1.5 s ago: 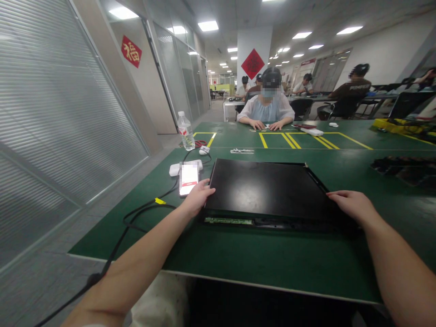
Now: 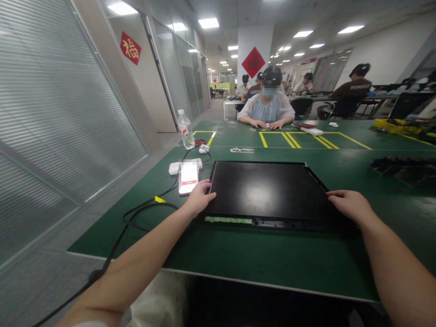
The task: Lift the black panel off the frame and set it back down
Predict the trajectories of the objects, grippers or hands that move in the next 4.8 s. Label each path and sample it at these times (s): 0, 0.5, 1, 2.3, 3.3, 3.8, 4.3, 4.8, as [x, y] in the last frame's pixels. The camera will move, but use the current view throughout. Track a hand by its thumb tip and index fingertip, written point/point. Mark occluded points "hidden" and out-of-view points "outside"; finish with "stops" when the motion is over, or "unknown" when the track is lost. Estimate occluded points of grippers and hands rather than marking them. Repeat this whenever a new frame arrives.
left hand: [217, 195]/[216, 187] [215, 195]/[216, 189] [215, 196]/[215, 189] [218, 198]/[215, 185] [216, 196]/[212, 186] [207, 195]/[214, 182] [209, 189]/[209, 175] [212, 184]/[207, 176]

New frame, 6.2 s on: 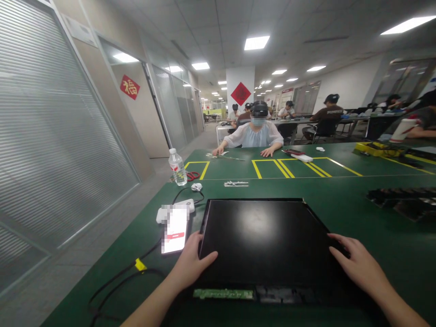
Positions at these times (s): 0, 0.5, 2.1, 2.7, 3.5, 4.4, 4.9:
flat black panel: [263, 241] [266, 235] [279, 228] [300, 218] [380, 216] [376, 216] [373, 216]
left hand: [214, 251]/[209, 241] [217, 252]/[208, 238] [202, 235]/[201, 223] [205, 234]/[209, 229] [207, 247]/[213, 238] [209, 249]/[213, 240] [210, 250]/[214, 241]
right hand: [329, 244]/[327, 236] [329, 236]/[325, 227] [344, 222]/[320, 219] [361, 228]/[357, 223] [384, 234]/[413, 234] [366, 236]/[394, 235] [365, 236]/[389, 235]

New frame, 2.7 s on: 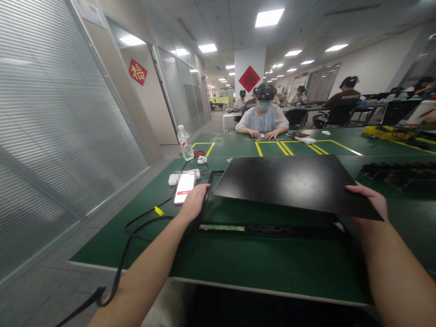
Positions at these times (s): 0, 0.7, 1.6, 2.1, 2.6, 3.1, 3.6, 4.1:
flat black panel: [292, 183] [362, 178] [362, 181] [359, 182] [343, 178] [329, 175] [289, 183] [269, 187]
left hand: [208, 188]/[211, 188] [210, 202]/[215, 198] [211, 204]/[215, 200] [212, 205]/[216, 200] [213, 205]/[216, 198] [211, 197]/[211, 188] [201, 183]/[206, 183] [200, 187]/[204, 180]
right hand: [342, 186]/[340, 184] [363, 192]/[389, 192] [350, 198]/[376, 198] [349, 199]/[371, 199] unknown

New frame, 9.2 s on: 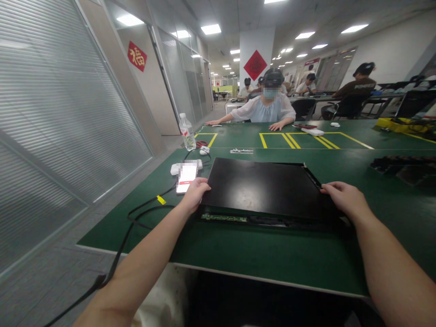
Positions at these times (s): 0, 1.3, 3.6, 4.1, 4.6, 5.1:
left hand: [211, 188]/[208, 181] [212, 190]/[209, 182] [213, 193]/[213, 187] [212, 194]/[212, 188] [214, 195]/[213, 183] [218, 212]/[222, 196]

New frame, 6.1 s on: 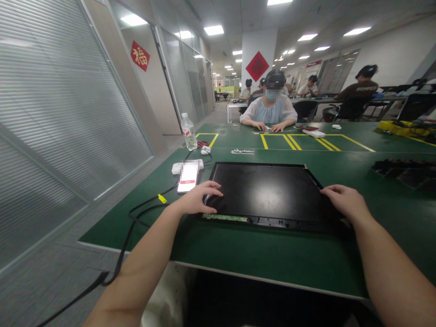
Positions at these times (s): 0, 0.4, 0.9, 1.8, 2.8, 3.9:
flat black panel: [267, 191] [267, 191] [264, 190] [264, 187] [267, 187] [270, 180]
left hand: [215, 212]/[222, 198] [214, 194]/[214, 182] [206, 193]/[214, 180] [211, 184]/[205, 173] [217, 183]/[215, 177] [216, 182]/[215, 167]

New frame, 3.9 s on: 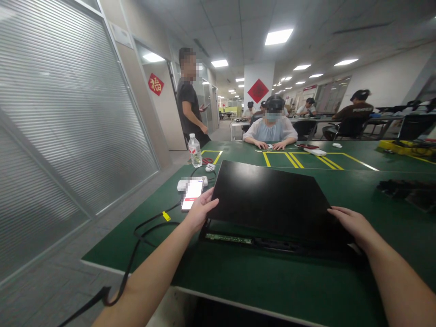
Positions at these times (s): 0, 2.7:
flat black panel: [274, 200] [374, 200]
left hand: [221, 201]/[220, 186] [223, 218]/[225, 208]
right hand: [329, 209]/[328, 210] [369, 219]/[374, 210]

